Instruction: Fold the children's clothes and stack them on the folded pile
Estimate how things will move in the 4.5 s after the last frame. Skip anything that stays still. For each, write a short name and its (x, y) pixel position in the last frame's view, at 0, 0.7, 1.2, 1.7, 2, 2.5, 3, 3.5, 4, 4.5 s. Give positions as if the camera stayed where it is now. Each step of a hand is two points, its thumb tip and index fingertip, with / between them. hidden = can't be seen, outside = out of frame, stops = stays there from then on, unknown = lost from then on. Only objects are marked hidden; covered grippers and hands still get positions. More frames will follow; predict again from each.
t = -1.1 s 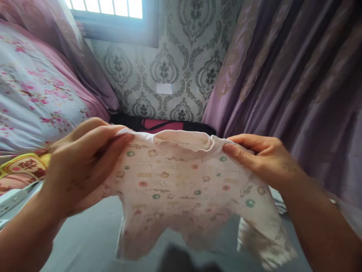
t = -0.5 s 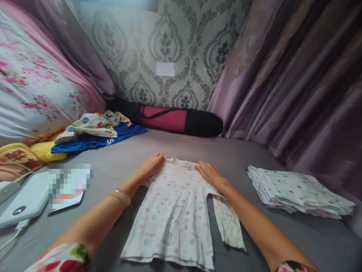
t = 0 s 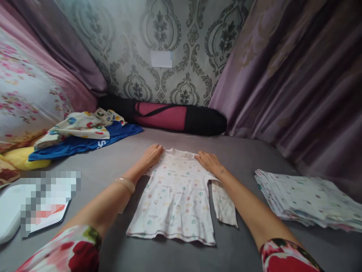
white patterned long-sleeve child's shirt: (176, 190) (177, 189) (176, 187) (176, 186) (181, 185) (175, 182) (175, 182) (175, 181) (175, 181) (179, 184)
left hand: (164, 150)/(162, 153) (172, 149)/(170, 151) (169, 148)/(166, 149) (170, 147)/(166, 149) (188, 153)/(188, 154) (201, 164)/(204, 161) (206, 167)/(205, 161) (204, 168)/(206, 161) (206, 167)/(205, 159) (196, 158)/(196, 151)
right hand: (196, 157)/(198, 157) (186, 152)/(186, 151) (188, 150)/(189, 151) (211, 155)/(209, 155) (223, 182)/(230, 194) (221, 190)/(221, 181) (255, 193)/(248, 190) (209, 169)/(207, 161) (223, 180)/(227, 172) (235, 185)/(238, 178)

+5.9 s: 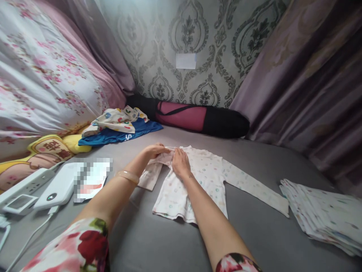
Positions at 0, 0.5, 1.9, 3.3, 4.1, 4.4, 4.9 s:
left hand: (175, 153)/(169, 152) (142, 158)/(140, 154) (168, 156)/(169, 151) (165, 201)/(155, 204) (156, 195)/(152, 194) (166, 197)/(164, 194) (233, 240)/(229, 232)
right hand: (175, 155)/(175, 149) (175, 155)/(176, 149) (169, 156)/(171, 148) (224, 223)/(230, 233) (232, 227)/(227, 223) (231, 212)/(229, 215) (229, 182)/(224, 180)

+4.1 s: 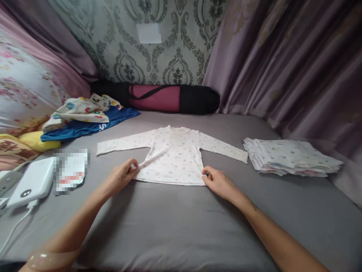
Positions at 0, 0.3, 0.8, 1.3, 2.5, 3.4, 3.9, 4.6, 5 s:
left hand: (140, 168)/(137, 169) (149, 168)/(148, 167) (207, 185)/(204, 181) (206, 183)/(204, 187) (210, 205)/(215, 197) (150, 144)/(148, 147) (149, 140)/(148, 141) (165, 160)/(165, 149) (147, 179)/(152, 166)
right hand: (206, 177)/(203, 176) (204, 167)/(204, 170) (204, 147)/(200, 147) (205, 147)/(204, 148) (186, 170)/(184, 156) (142, 180)/(144, 178) (145, 181)/(141, 182) (165, 155)/(166, 146) (174, 205)/(167, 185)

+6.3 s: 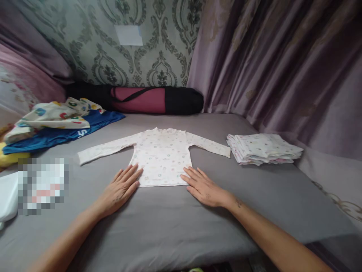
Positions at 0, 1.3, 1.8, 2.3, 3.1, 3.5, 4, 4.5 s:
left hand: (138, 184)/(143, 170) (154, 155)/(156, 154) (187, 144)/(187, 136) (192, 146)/(188, 133) (184, 136)/(180, 128) (151, 123)/(160, 131) (155, 134)/(155, 130) (149, 134)/(151, 136)
right hand: (188, 189)/(181, 177) (220, 137)/(221, 136) (224, 123)/(223, 124) (226, 121)/(222, 120) (194, 111)/(195, 110) (162, 126)/(163, 124) (192, 128)/(189, 127) (175, 136)/(183, 130)

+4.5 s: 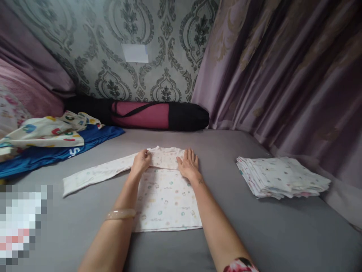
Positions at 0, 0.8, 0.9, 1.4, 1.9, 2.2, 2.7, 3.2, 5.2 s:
left hand: (149, 155)/(151, 157) (147, 156)/(145, 153) (150, 154)/(147, 149) (164, 161)/(166, 155) (165, 164)/(161, 155) (163, 160)/(151, 153) (159, 160)/(150, 151) (121, 160)/(117, 154) (80, 132)/(82, 133)
right hand: (179, 158)/(187, 150) (187, 151)/(188, 148) (197, 144)/(197, 141) (171, 160)/(180, 152) (175, 160)/(183, 153) (178, 159)/(187, 152) (173, 158)/(179, 150) (167, 158)/(171, 150) (137, 164)/(140, 158)

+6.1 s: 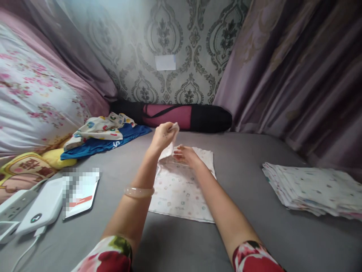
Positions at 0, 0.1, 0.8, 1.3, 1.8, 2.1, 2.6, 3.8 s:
left hand: (178, 130)/(178, 130) (183, 131)/(182, 129) (161, 163)/(160, 161) (160, 167)/(159, 166) (160, 168)/(158, 170) unknown
right hand: (180, 145)/(174, 149) (191, 143)/(180, 147) (195, 155)/(192, 152) (199, 159)/(199, 160) (205, 160)/(203, 158) (180, 151)/(176, 153) (166, 147)/(167, 148) (174, 157)/(175, 149)

